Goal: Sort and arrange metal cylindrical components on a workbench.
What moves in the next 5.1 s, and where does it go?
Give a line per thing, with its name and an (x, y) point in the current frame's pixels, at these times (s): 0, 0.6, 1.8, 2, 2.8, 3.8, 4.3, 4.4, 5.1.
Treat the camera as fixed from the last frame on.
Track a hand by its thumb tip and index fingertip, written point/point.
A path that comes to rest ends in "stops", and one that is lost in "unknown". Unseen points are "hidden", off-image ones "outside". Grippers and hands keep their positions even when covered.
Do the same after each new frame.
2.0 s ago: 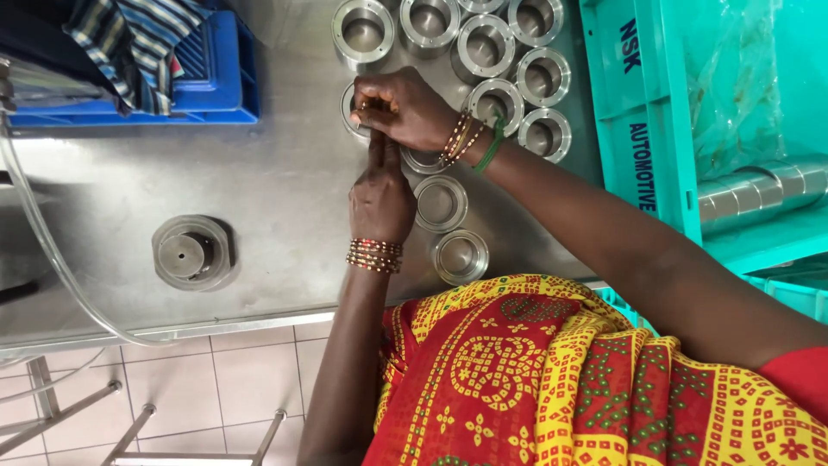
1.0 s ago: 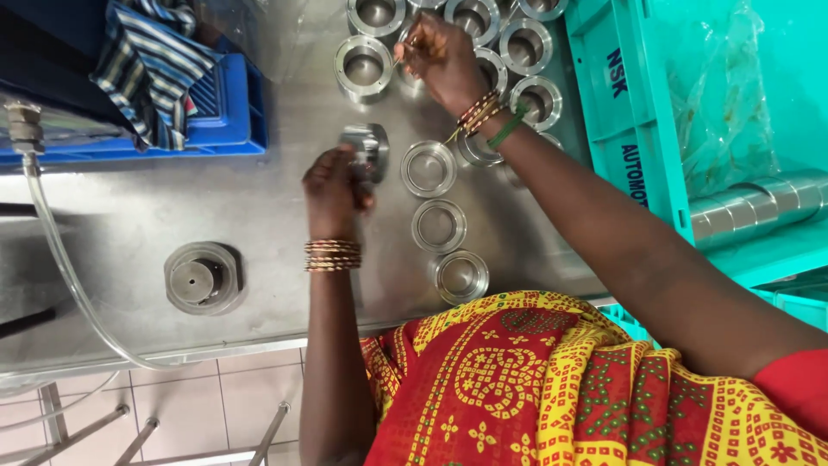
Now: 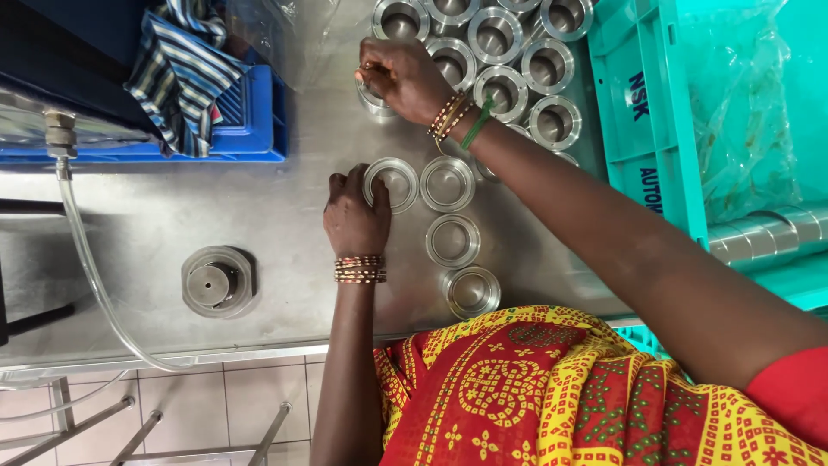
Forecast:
steel ring: (379, 95) (383, 84) hidden hidden (379, 131) stops
steel ring: (400, 22) (400, 22) (400, 22) (393, 29) (371, 66) (359, 67) (368, 78) stops
steel ring: (448, 65) (448, 65) (448, 65) (448, 65) (448, 65) (448, 65) (458, 67) (460, 68) (443, 98)
left hand: (375, 178)/(366, 167) (411, 123)/(392, 97) (392, 84)/(385, 50) (390, 82)/(394, 42) (343, 49)/(351, 54) (400, 83)/(389, 70) (456, 121)/(454, 84) (458, 119)/(453, 86) (420, 107)/(407, 85)
right hand: (356, 71)/(377, 70) (386, 50)/(402, 48) (371, 14)/(389, 10) (383, 2)/(403, 2) (430, 42)/(445, 47) (449, 72)/(460, 70) (474, 41)/(487, 45) (470, 43)/(487, 47) (487, 37)/(507, 41)

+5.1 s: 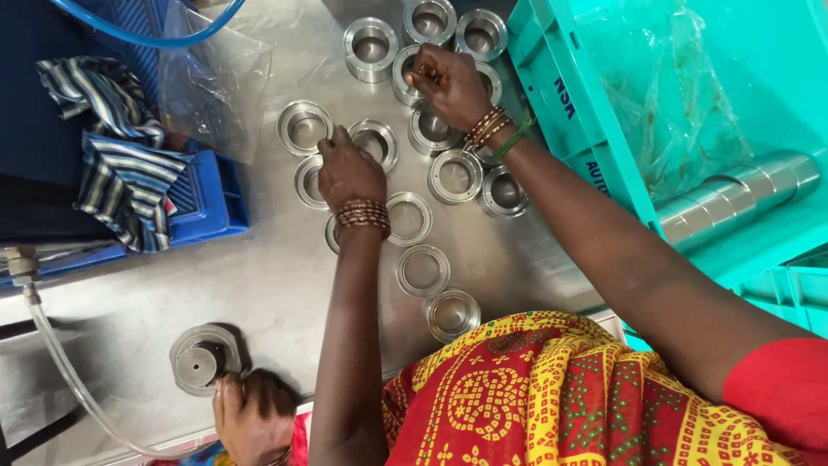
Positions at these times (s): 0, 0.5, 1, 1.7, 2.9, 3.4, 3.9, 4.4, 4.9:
steel ring: (371, 145) (353, 165) (349, 172) (355, 166) stops
steel ring: (415, 73) (415, 73) (415, 73) (416, 80) (393, 104) (392, 120) stops
left hand: (360, 152)/(343, 135) (344, 173)/(315, 133) (341, 178)/(312, 142) (405, 105)/(415, 91) (396, 131)/(395, 109) (419, 157)/(440, 127) (436, 150)/(440, 136) (411, 119)/(405, 118) (413, 142)/(398, 127)
right hand: (403, 78)/(423, 76) (417, 37)/(431, 41) (419, 36)/(431, 33) (449, 67)/(465, 73) (443, 127)/(455, 127) (469, 102)/(480, 106) (461, 102)/(472, 102) (446, 176)/(455, 176) (476, 183)/(483, 184)

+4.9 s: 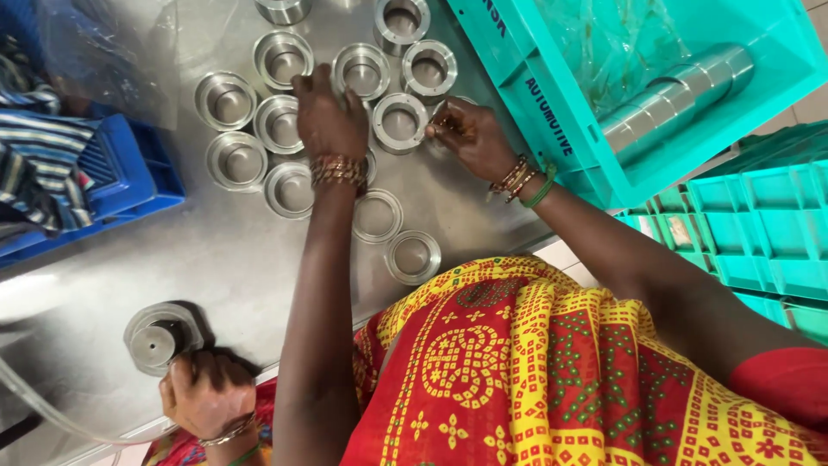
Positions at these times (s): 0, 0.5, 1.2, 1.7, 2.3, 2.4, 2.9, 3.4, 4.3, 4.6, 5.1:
steel ring: (400, 122) (400, 122) (391, 129) (387, 132) (376, 125) stops
steel ring: (456, 130) (456, 130) (456, 130) (456, 130) (456, 130) (456, 130) (464, 127) (449, 175) (399, 178) stops
left hand: (349, 93)/(329, 78) (349, 125)/(340, 113) (407, 146)/(396, 150) (366, 142)/(362, 122) (414, 146)/(412, 131) (444, 160)/(441, 142) (459, 175)/(457, 138) (440, 152)/(442, 169) (379, 183)/(369, 137) (394, 157)/(378, 128) (456, 119)/(454, 90)
right hand: (425, 131)/(433, 132) (406, 125)/(419, 125) (418, 96)/(426, 96) (443, 134)/(454, 135) (448, 99)/(463, 104) (450, 102)/(465, 105) (483, 124)/(492, 132) (441, 85)/(456, 87) (405, 55)/(424, 59) (424, 55)/(437, 54) (460, 49)/(468, 55)

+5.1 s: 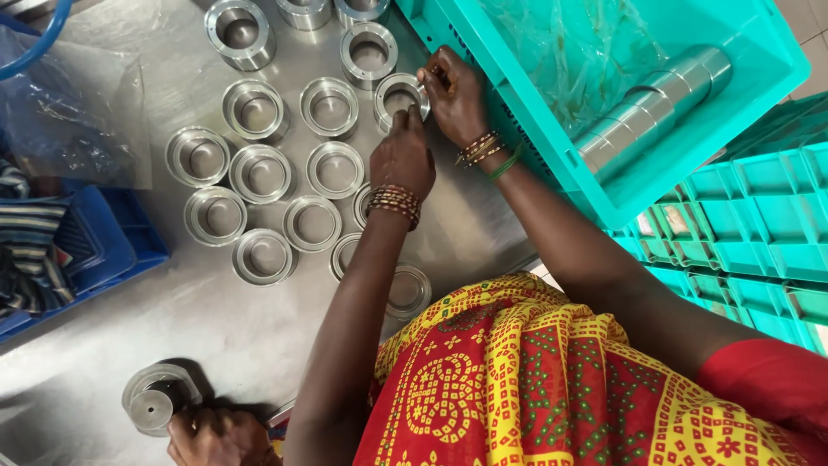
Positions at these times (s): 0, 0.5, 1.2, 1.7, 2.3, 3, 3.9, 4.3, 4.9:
steel ring: (329, 107) (329, 107) (329, 107) (329, 107) (329, 107) (313, 108) (297, 159) stops
steel ring: (335, 170) (335, 170) (335, 170) (335, 170) (335, 170) (318, 170) (292, 219) hidden hidden
steel ring: (401, 101) (408, 151) (411, 155) (414, 156) (411, 159) (411, 166) (349, 189) stops
steel ring: (369, 54) (369, 54) (369, 54) (369, 54) (364, 63) (407, 182) stops
steel ring: (364, 5) (364, 5) (364, 5) (364, 5) (364, 5) outside (386, 106) stops
steel ring: (312, 223) (312, 223) (312, 223) (312, 223) (312, 223) (312, 223) (270, 274) stops
left hand: (424, 140)/(419, 111) (404, 130)/(398, 143) (395, 161)/(388, 144) (399, 159)/(391, 143) (375, 84)/(374, 77) (394, 123)/(369, 100) (345, 205)/(318, 160) stops
right hand: (421, 70)/(430, 75) (369, 51)/(383, 53) (343, 20)/(359, 21) (382, 27)/(395, 32) (381, 30)/(396, 31) (355, 24)/(356, 8) (382, 109)/(391, 108) (372, 112)/(382, 109) (377, 68)/(391, 72)

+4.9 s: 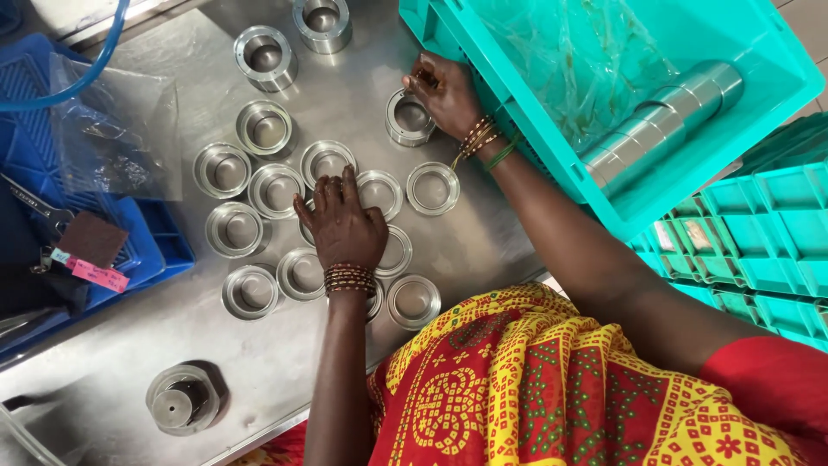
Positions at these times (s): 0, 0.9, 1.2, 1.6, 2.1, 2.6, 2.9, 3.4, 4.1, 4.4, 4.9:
steel ring: (410, 116) (410, 116) (409, 122) (383, 141) stops
steel ring: (322, 22) (322, 22) (322, 22) (323, 28) (371, 71) (378, 90) (378, 90) (378, 90) (378, 90) (384, 89) (350, 97)
left hand: (367, 209)/(344, 167) (388, 166)/(372, 137) (419, 144)/(418, 141) (377, 127)/(367, 126) (383, 162)/(362, 116) (384, 163)/(360, 118) (383, 162)/(360, 118) (382, 161)/(359, 120) (385, 134)/(366, 104) (398, 100)/(390, 91) (347, 100)/(323, 98)
right hand: (402, 77)/(416, 81) (431, 97)/(444, 101) (424, 87)/(438, 87) (337, 47)/(340, 32) (379, 102)/(381, 90) (394, 98)/(397, 97) (392, 93)/(399, 92) (355, 72)/(369, 70) (388, 55)/(399, 56) (378, 42)/(391, 41) (254, 44)/(257, 35)

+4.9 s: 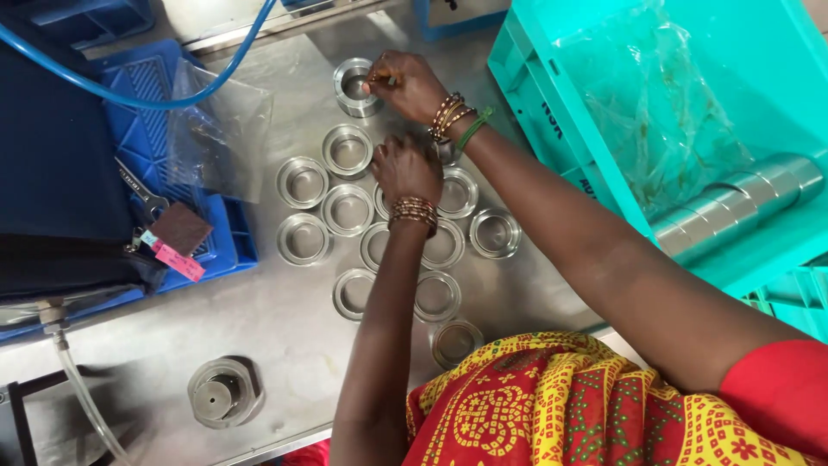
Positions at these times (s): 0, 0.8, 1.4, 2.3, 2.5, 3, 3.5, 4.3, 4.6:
steel ring: (357, 87) (357, 87) (353, 73) (356, 142) (375, 187) (408, 270) (403, 284) (341, 307) (226, 359)
left hand: (431, 149)/(408, 143) (421, 144)/(400, 134) (383, 106)/(359, 80) (328, 145)/(343, 139) (335, 251)/(313, 239) (286, 365)/(246, 382) (196, 411)/(195, 379) (257, 363)/(200, 392) (268, 362)/(200, 378)
right hand: (364, 89)/(369, 82) (328, 66)/(336, 65) (365, 49)/(373, 49) (365, 191)/(317, 127) (385, 228)/(341, 173) (421, 308)/(375, 262) (414, 323)/(373, 275) (355, 347)/(305, 302) (249, 380)/(189, 355)

